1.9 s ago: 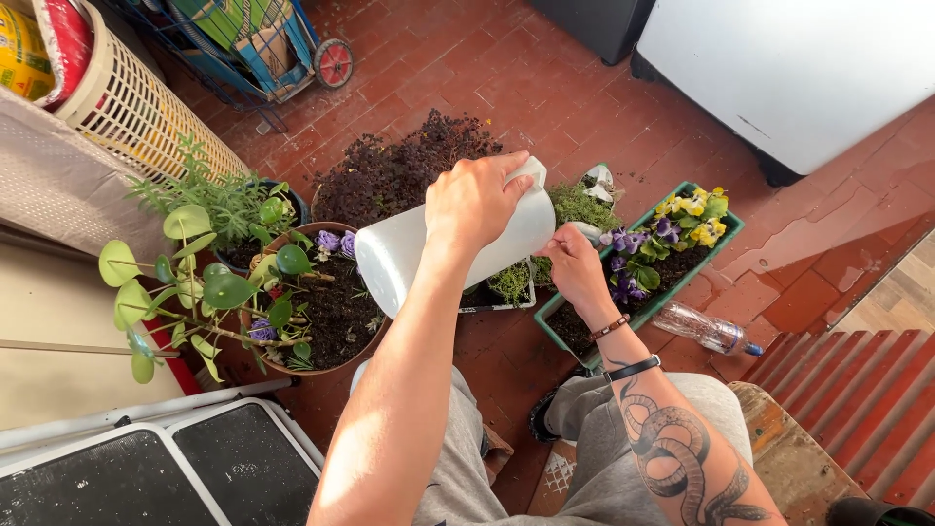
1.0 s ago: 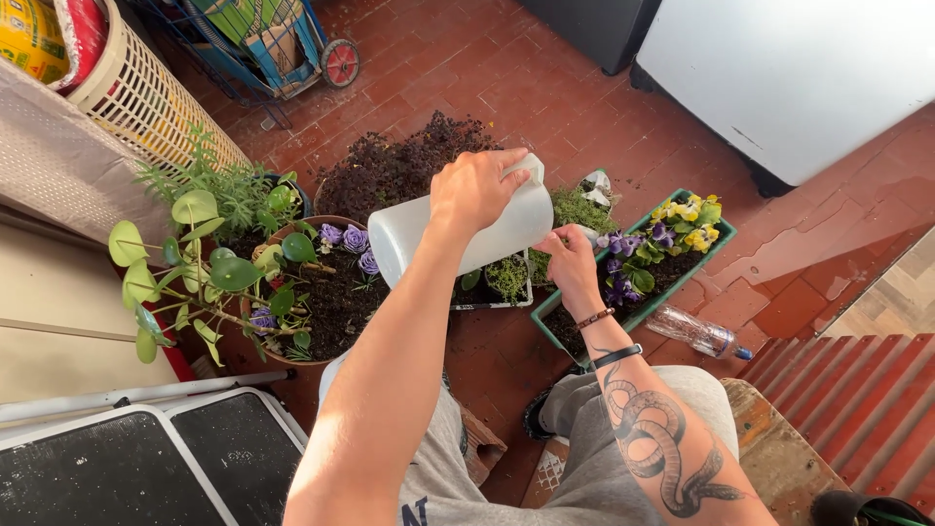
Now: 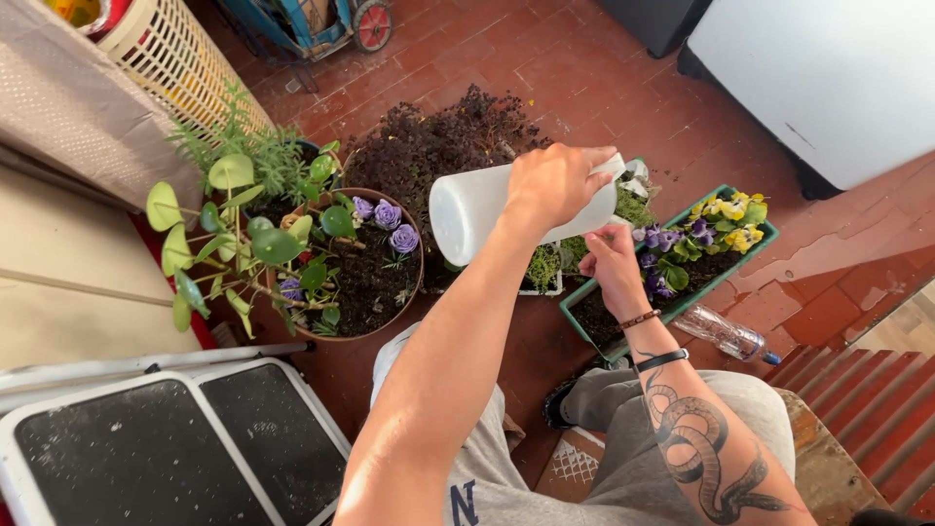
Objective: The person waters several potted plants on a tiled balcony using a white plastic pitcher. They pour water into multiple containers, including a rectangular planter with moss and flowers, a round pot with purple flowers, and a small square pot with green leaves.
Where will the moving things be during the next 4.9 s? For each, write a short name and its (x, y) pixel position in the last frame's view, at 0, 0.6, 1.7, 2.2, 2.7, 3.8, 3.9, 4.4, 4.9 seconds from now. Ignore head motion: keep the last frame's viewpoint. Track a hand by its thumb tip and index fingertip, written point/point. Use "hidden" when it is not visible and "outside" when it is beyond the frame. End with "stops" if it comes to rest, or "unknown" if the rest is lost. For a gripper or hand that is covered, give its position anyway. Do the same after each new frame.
left hand: (603, 172)/(613, 152) (604, 156)/(609, 137) (560, 155)/(562, 139) stops

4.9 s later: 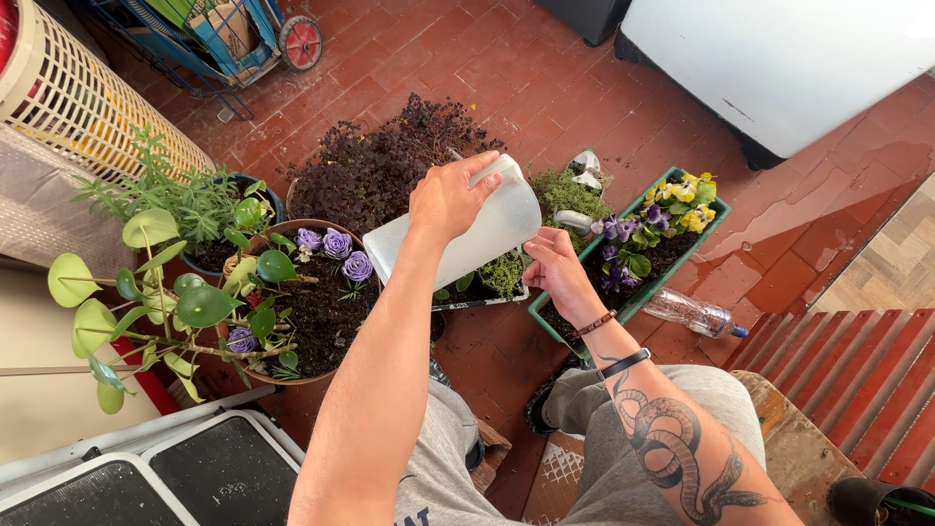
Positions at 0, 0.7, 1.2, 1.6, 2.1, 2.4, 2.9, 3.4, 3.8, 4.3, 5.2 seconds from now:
white plastic pitcher: (454, 225) (454, 225) (454, 225) (458, 222) (477, 212) (475, 206) (571, 217) (592, 213) (554, 253) (527, 267) (533, 192)
left hand: (494, 175)/(494, 157) (493, 175)/(495, 156) (493, 174)/(494, 154) (492, 168)/(485, 149) (501, 183)/(481, 194) (521, 189)/(500, 203) (578, 181)/(564, 209) (618, 179)/(609, 218) (510, 162)/(511, 179) (411, 170)/(428, 196) (456, 168)/(467, 191)
right hand: (527, 244)/(533, 235) (527, 244)/(534, 234) (527, 243)/(536, 233) (530, 241)/(543, 224) (540, 235)/(547, 213) (533, 241)/(536, 220) (569, 210)/(550, 208) (615, 191)/(600, 199) (577, 211)/(572, 234) (525, 238)/(537, 254) (492, 155)/(523, 118)

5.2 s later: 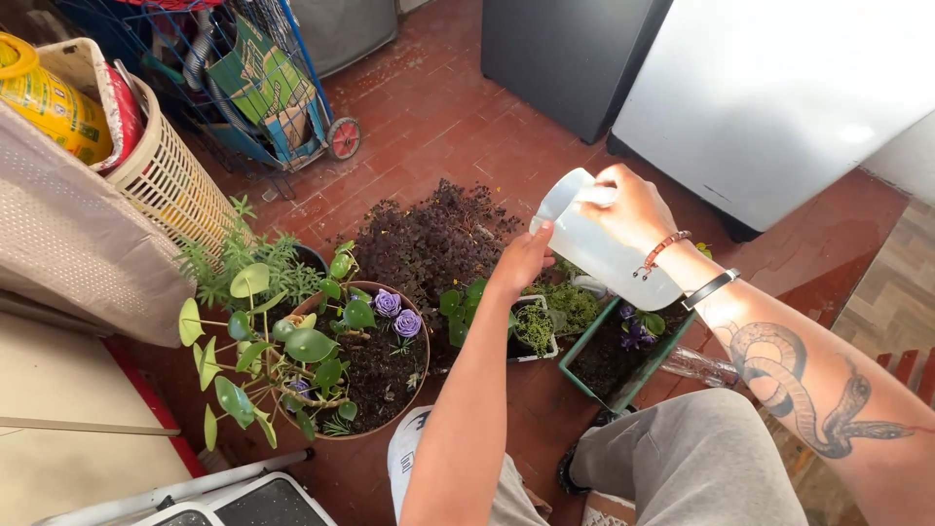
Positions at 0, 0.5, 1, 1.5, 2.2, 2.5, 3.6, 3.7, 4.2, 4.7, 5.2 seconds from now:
white plastic pitcher: (606, 238) (599, 235) (600, 233) (618, 222) (608, 226) (618, 227) (617, 222) (614, 221) (606, 220) stops
left hand: (548, 221)/(542, 243) (555, 193)/(536, 231) (548, 189)/(531, 229) (543, 185)/(543, 226) (539, 193)/(534, 231) (547, 193)/(541, 231) (535, 196)/(542, 219) (533, 197)/(540, 220) (524, 202)/(528, 224) stops
right hand: (575, 211)/(593, 185) (553, 210)/(574, 181) (553, 206)/(566, 184) (554, 214)/(568, 180) (551, 217)/(562, 184) (559, 222)/(572, 187) (555, 232)/(564, 181) (551, 231)/(561, 182) (543, 230)/(551, 181) (534, 228)/(546, 182) (533, 226)/(544, 182)

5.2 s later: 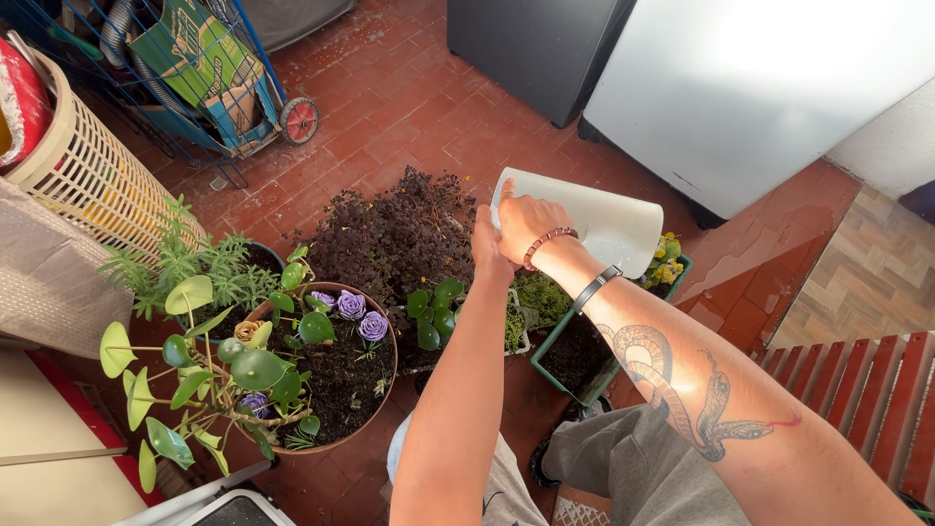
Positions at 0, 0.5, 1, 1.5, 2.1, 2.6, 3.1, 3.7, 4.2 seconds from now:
white plastic pitcher: (576, 224) (573, 221) (574, 220) (571, 219) (568, 216) (564, 210) (557, 206) stops
left hand: (490, 204)/(495, 226) (489, 204)/(493, 226) (489, 205)/(492, 225) (484, 202)/(490, 222) (483, 202)/(489, 222) (479, 201)/(485, 221) stops
right hand: (502, 237)/(513, 186) (501, 235)/(510, 184) (497, 234)/(510, 185) (496, 237)/(505, 187) (491, 237)/(499, 190) (487, 239)/(494, 198) (482, 238)/(486, 192) stops

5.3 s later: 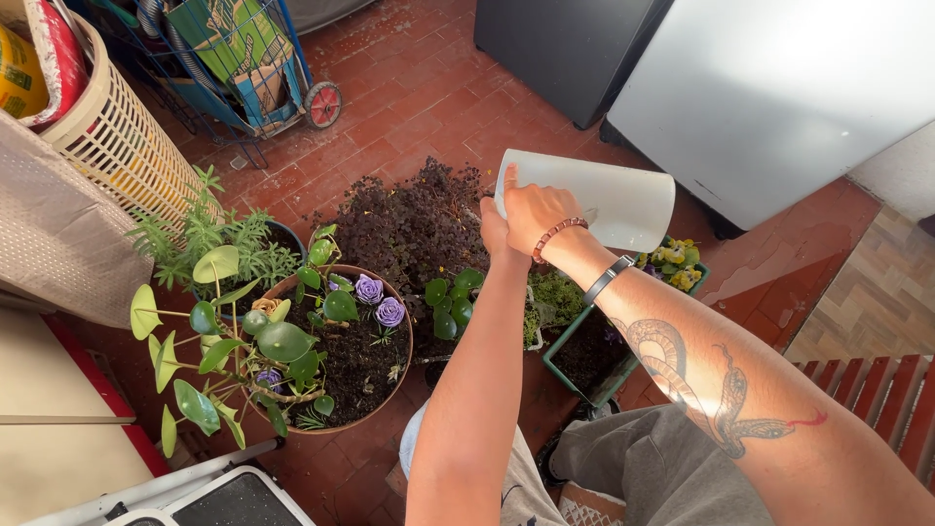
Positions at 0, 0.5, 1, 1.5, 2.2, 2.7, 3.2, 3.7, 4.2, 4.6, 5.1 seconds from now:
white plastic pitcher: (584, 200) (578, 210) (576, 216) (572, 224) (560, 217) (551, 223) (559, 231) (553, 236) (579, 254) (580, 265) (579, 269)
left hand: (502, 185)/(508, 205) (498, 189)/(505, 209) (492, 191)/(500, 211) (487, 194)/(497, 213) (489, 206)/(477, 216) (486, 214)/(484, 207) (495, 219)/(494, 205) (506, 222)/(508, 201) (535, 225)/(547, 207) (547, 228)/(561, 217) (556, 233)/(565, 224)
right hand: (509, 227)/(517, 171) (511, 230)/(519, 172) (505, 237)/(517, 177) (503, 245)/(515, 183) (521, 247)/(530, 178) (550, 251)/(569, 190) (546, 276)/(585, 210) (570, 285)/(587, 240) (565, 291)/(609, 216) (575, 314)/(612, 230) (577, 322)/(612, 238)

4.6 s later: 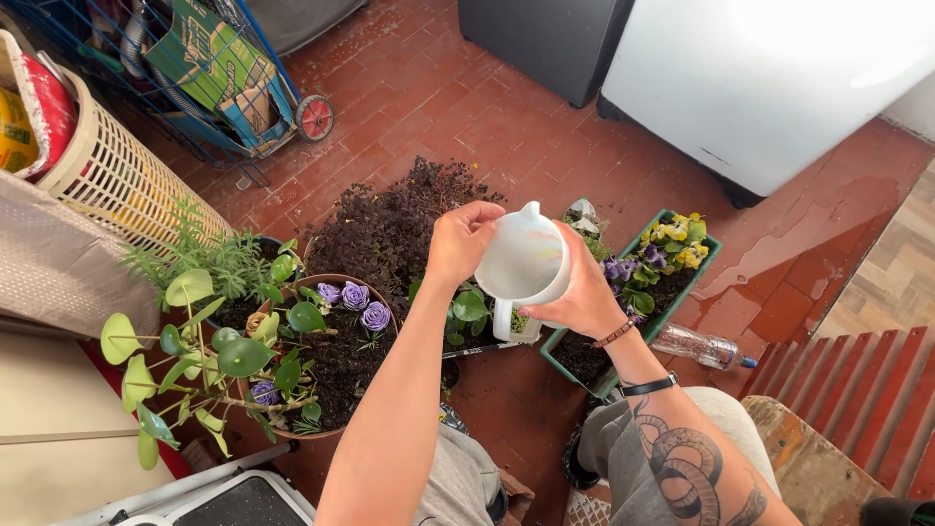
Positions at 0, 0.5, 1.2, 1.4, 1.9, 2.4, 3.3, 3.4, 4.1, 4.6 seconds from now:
left hand: (489, 227)/(504, 214) (502, 231)/(511, 221) (504, 229)/(510, 223) stops

